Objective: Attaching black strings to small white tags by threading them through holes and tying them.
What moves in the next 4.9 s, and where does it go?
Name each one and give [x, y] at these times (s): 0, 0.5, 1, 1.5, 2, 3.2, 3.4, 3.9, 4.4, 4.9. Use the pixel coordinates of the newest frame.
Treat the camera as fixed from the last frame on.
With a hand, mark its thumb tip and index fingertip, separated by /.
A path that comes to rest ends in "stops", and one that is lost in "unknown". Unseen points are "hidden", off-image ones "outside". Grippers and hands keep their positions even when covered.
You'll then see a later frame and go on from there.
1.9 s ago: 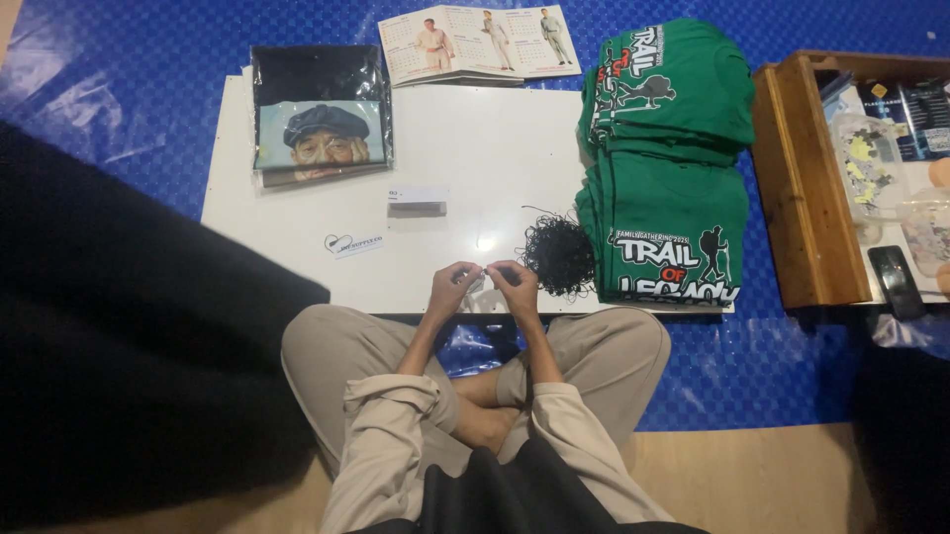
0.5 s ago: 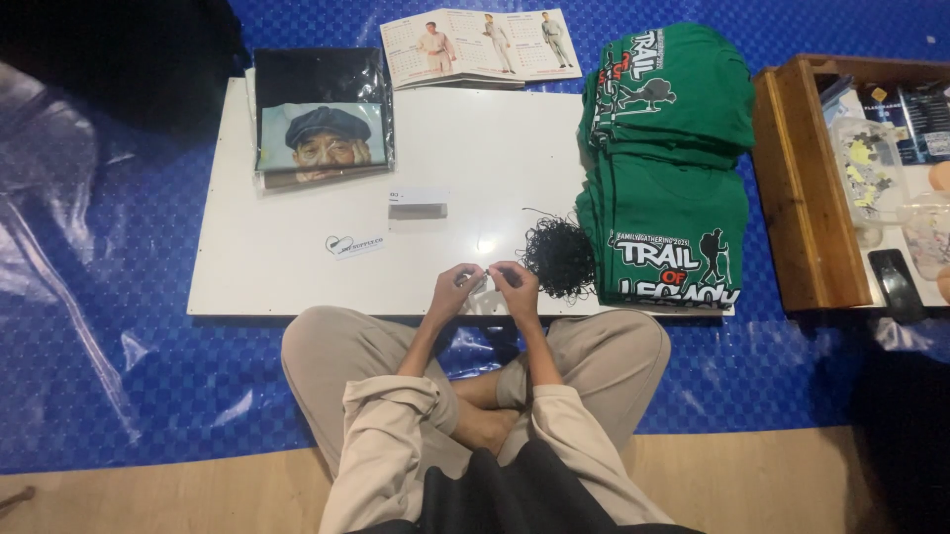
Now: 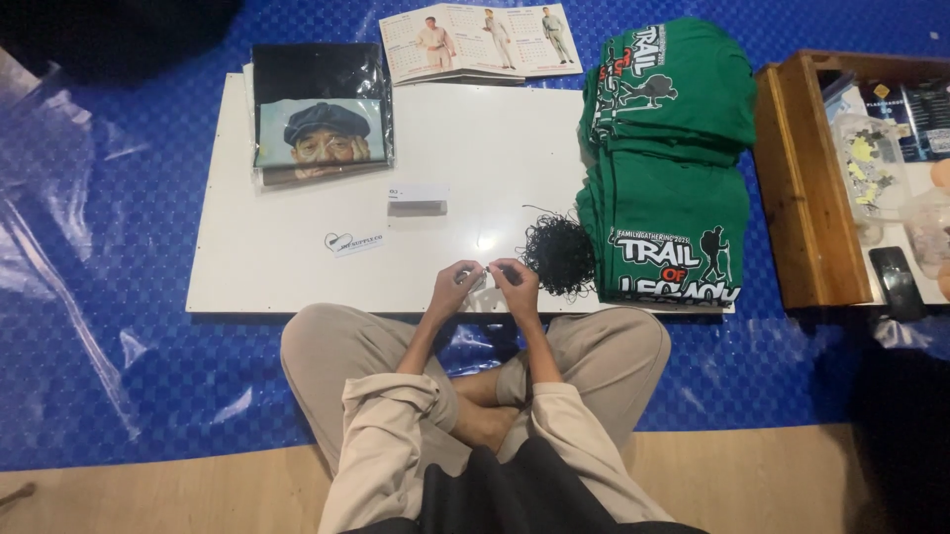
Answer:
white tag with black string loop: [478, 286] [479, 286] [478, 287] [479, 287] [477, 285] [318, 282] [295, 282] [301, 277] [300, 285] [342, 225]
left hand: [484, 267]/[482, 266] [485, 267]/[482, 267] [486, 269]/[482, 268] [486, 271]/[482, 270] [482, 270]/[481, 269] [366, 208]/[360, 210] [316, 206]/[313, 214] [339, 231]/[335, 236] [332, 220]/[329, 227] [298, 198]/[307, 202]
right hand: [490, 266]/[490, 262] [489, 266]/[489, 263] [489, 268]/[488, 264] [486, 269]/[488, 266] [479, 275]/[486, 253] [579, 265]/[588, 256] [580, 266]/[589, 258] [576, 267]/[586, 259] [575, 269]/[585, 261] [570, 269]/[577, 261]

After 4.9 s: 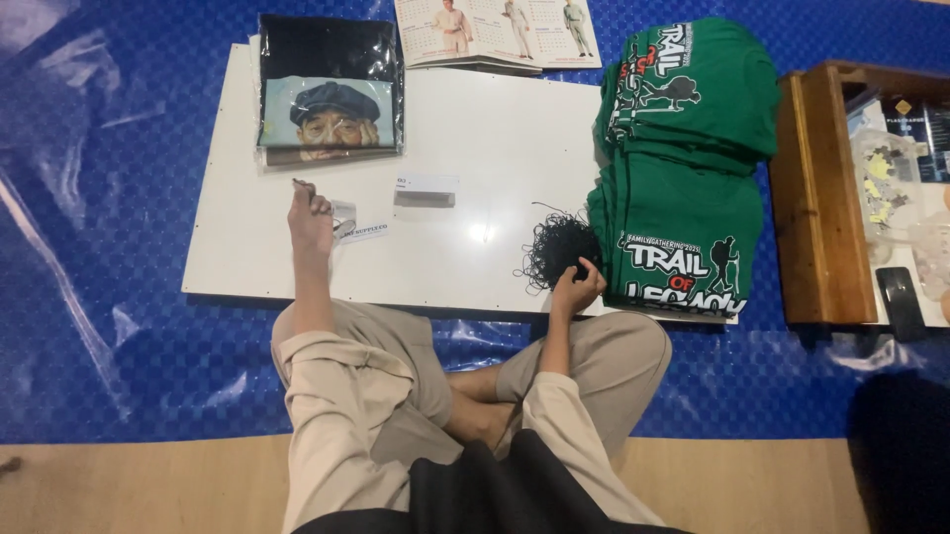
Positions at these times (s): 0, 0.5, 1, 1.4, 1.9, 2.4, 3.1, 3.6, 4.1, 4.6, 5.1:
white tag with black string loop: [341, 212] [337, 203] [325, 208] [289, 197] [297, 192] [305, 204] stops
printed white tag with black string loop: [362, 231] [362, 231] [362, 231] [362, 231] [362, 231] [362, 231] [362, 231] [361, 230] [361, 229] [357, 220] [304, 178]
left hand: [298, 182]/[307, 186] [287, 165]/[302, 162] [284, 151]/[283, 159] [285, 166]/[271, 171] [281, 172]/[276, 161] [298, 258]/[297, 251] [325, 230]/[327, 220] [338, 228]/[334, 223] [332, 229]/[327, 227] [325, 220]/[314, 220] [291, 161]/[282, 158]

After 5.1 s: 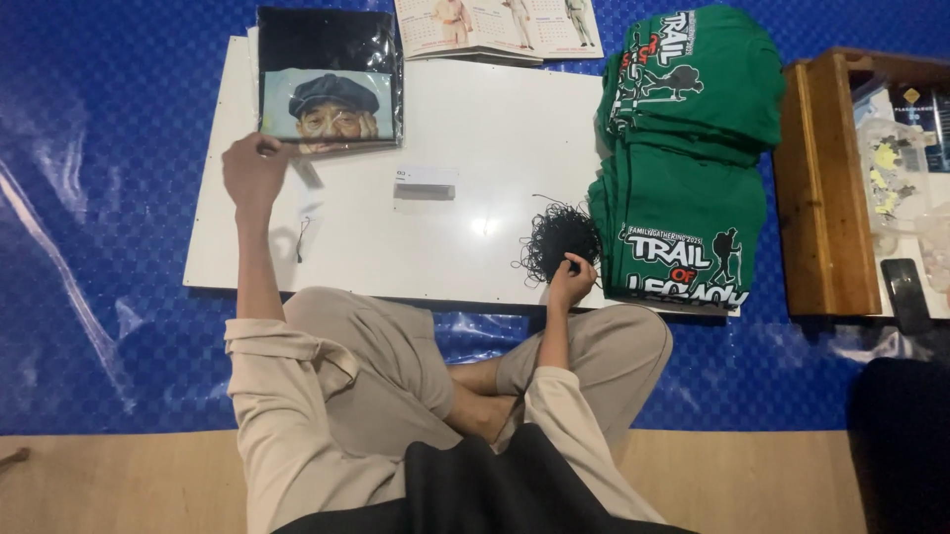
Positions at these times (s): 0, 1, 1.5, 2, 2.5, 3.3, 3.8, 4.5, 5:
printed white tag with black string loop: [303, 168] [297, 205] stops
single black string: hidden hidden hidden hidden [514, 263] [482, 265] [495, 249] [523, 251] [489, 260]
left hand: [290, 151]/[281, 148] [292, 260]/[291, 259] [317, 231]/[302, 229] [444, 263]/[440, 254] [466, 264]/[467, 247] [479, 269]/[478, 263] [474, 255]/[472, 254] [436, 231]/[442, 232] [464, 252]/[467, 253]
right hand: [566, 264]/[567, 257] [564, 263]/[565, 257] [578, 260]/[577, 255] [574, 253]/[576, 250] [517, 247]/[517, 243] [484, 259]/[483, 257] [518, 247]/[517, 245] [528, 256]/[525, 244] [496, 259]/[497, 256]

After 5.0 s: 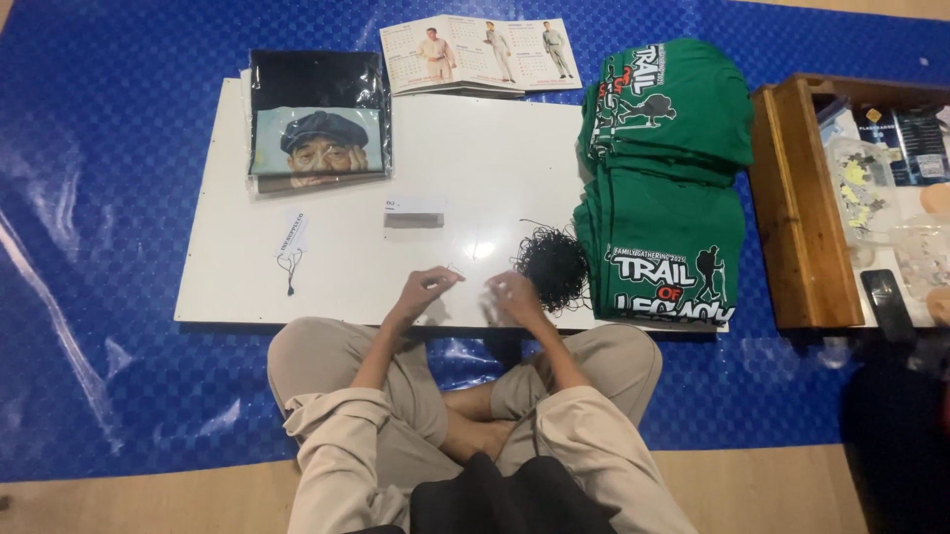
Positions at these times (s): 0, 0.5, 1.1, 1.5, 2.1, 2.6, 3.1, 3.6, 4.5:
small white tag: [414, 205] [414, 205] [414, 205] [414, 205] [414, 205] [416, 206] [416, 215] [458, 270] [466, 304]
single black string: [484, 283] [476, 273] [473, 296] [485, 280] [470, 265] [474, 269] [475, 270] [487, 281] [464, 276]
left hand: [459, 277]/[462, 278] [471, 302]/[470, 296] [469, 307]/[457, 295] [457, 299]/[450, 292] [405, 233]/[398, 236] [399, 211]/[396, 224] [397, 222]/[396, 226] [439, 267]/[434, 262] [465, 289]/[462, 282]
right hand: [491, 282]/[492, 279] [492, 273]/[488, 270] [485, 278]/[478, 273] [523, 258]/[519, 251] [504, 269]/[498, 264] [503, 272]/[496, 266] [503, 275]/[496, 267] [496, 277]/[496, 272] [474, 291]/[474, 290]

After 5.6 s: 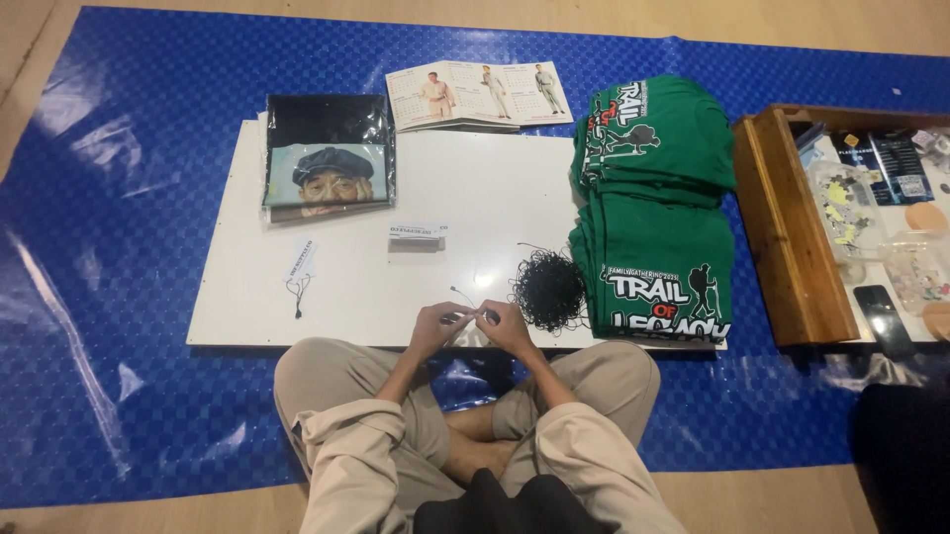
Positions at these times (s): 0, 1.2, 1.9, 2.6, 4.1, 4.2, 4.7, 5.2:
small white tag: [465, 326] [465, 323] [454, 318] [419, 290] [455, 321] [456, 321] stops
left hand: [475, 319]/[473, 309] [473, 313]/[472, 307] [461, 301]/[458, 298] [414, 276]/[415, 275] [461, 301]/[461, 300] [464, 301]/[464, 298] [466, 302]/[466, 296] [470, 307]/[467, 294]
right hand: [472, 315]/[476, 316] [472, 314]/[472, 313] [472, 311]/[470, 309] [506, 284]/[504, 283] [487, 295]/[487, 298] [487, 296]/[485, 298] [480, 300]/[478, 301] [474, 303]/[474, 302]

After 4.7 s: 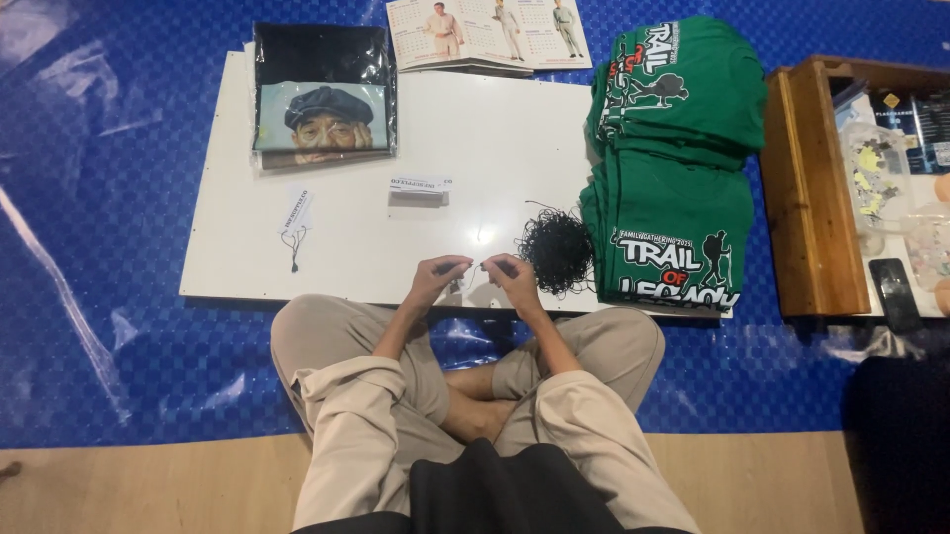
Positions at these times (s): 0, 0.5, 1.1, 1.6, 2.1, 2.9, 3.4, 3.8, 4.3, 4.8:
small white tag: [465, 283] [467, 283] [469, 284] [469, 284] [469, 285] [465, 286] [459, 288] [400, 265] [296, 224] [310, 215]
single black string: [475, 276] [474, 271] [475, 272] [475, 271] [475, 272] [469, 269] [439, 260] [373, 233] [286, 189] [306, 195]
left hand: [471, 265]/[471, 259] [475, 271]/[472, 256] [474, 271]/[470, 257] [475, 271]/[471, 259] [476, 273]/[473, 260] [475, 269]/[472, 263] [428, 242]/[431, 243] [373, 222]/[369, 223] [279, 191]/[281, 188] [300, 198]/[301, 195]
right hand: [486, 263]/[484, 263] [480, 266]/[480, 265] [479, 266]/[477, 267] [479, 267]/[478, 269] [478, 267]/[478, 269] [468, 277]/[473, 258] [461, 285]/[460, 279] [461, 291]/[460, 286] [572, 248]/[575, 236] [562, 248]/[564, 239]

